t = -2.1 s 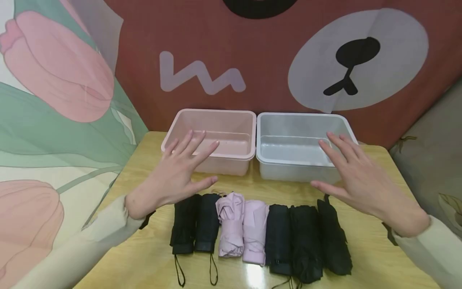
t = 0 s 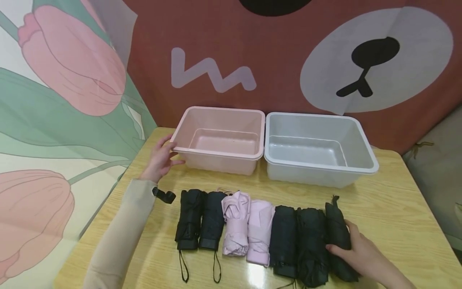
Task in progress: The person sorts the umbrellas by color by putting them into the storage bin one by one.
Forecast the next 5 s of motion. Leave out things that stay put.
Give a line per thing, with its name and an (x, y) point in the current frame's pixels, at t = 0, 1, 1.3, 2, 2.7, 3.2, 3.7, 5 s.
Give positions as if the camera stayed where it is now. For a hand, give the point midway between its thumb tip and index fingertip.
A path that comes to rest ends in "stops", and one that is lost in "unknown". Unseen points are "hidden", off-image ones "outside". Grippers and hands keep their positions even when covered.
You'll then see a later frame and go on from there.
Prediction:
black folded umbrella in sleeve: (339, 241) (354, 203) (340, 176) (281, 137) (262, 129) (257, 129) (251, 136) (236, 147)
right hand: (339, 232) (357, 201) (343, 175) (286, 139) (268, 130) (263, 129) (261, 131) (342, 152)

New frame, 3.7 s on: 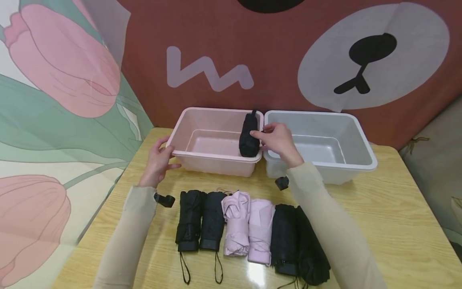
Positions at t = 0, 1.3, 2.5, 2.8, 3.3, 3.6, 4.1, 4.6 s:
black folded umbrella in sleeve: (250, 135) (234, 147) stops
bulky black folded umbrella: (312, 248) (312, 248) (315, 244) (314, 244) (314, 243) (315, 243) (316, 242) (325, 230)
right hand: (260, 130) (343, 150) (319, 222) (317, 225) (317, 224) (317, 224) (319, 222) (329, 210)

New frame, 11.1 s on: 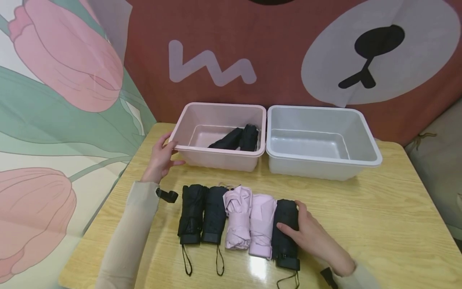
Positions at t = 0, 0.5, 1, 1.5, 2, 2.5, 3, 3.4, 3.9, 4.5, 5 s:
black folded umbrella with wrist loop: (286, 234) (286, 234) (286, 234) (287, 235) (288, 234) (290, 224) (290, 207) (290, 188) (282, 163) (265, 142) (254, 132)
right hand: (289, 213) (288, 215) (288, 216) (290, 216) (291, 215) (294, 204) (294, 189) (296, 175) (291, 154) (275, 132) (264, 126)

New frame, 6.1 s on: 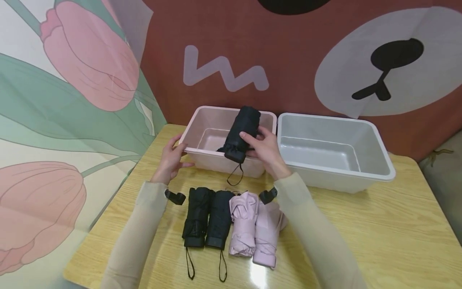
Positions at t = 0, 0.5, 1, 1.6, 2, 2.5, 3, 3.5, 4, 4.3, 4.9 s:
black folded umbrella with wrist loop: (242, 135) (236, 136) (209, 139) stops
pink folded umbrella: (267, 234) (267, 234) (267, 234) (267, 234) (267, 234) (267, 234) (268, 233) (269, 233) (282, 227) stops
right hand: (248, 129) (250, 131) (254, 133) (274, 132) (299, 141) (298, 183) (271, 215) (267, 222) (277, 222) (275, 219) (282, 214)

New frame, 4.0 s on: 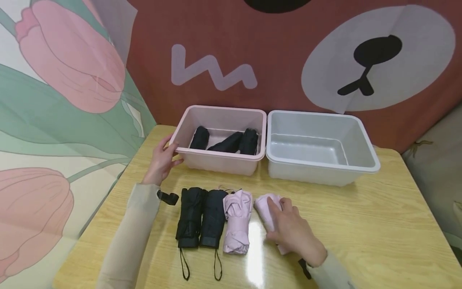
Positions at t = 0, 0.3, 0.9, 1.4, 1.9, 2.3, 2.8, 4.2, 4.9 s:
pink folded umbrella: (274, 222) (274, 222) (276, 221) (279, 221) (280, 210) (281, 201) (283, 186) (307, 138) (299, 129)
right hand: (270, 218) (267, 216) (274, 210) (280, 210) (284, 205) (285, 200) (288, 186) (311, 137) (303, 129)

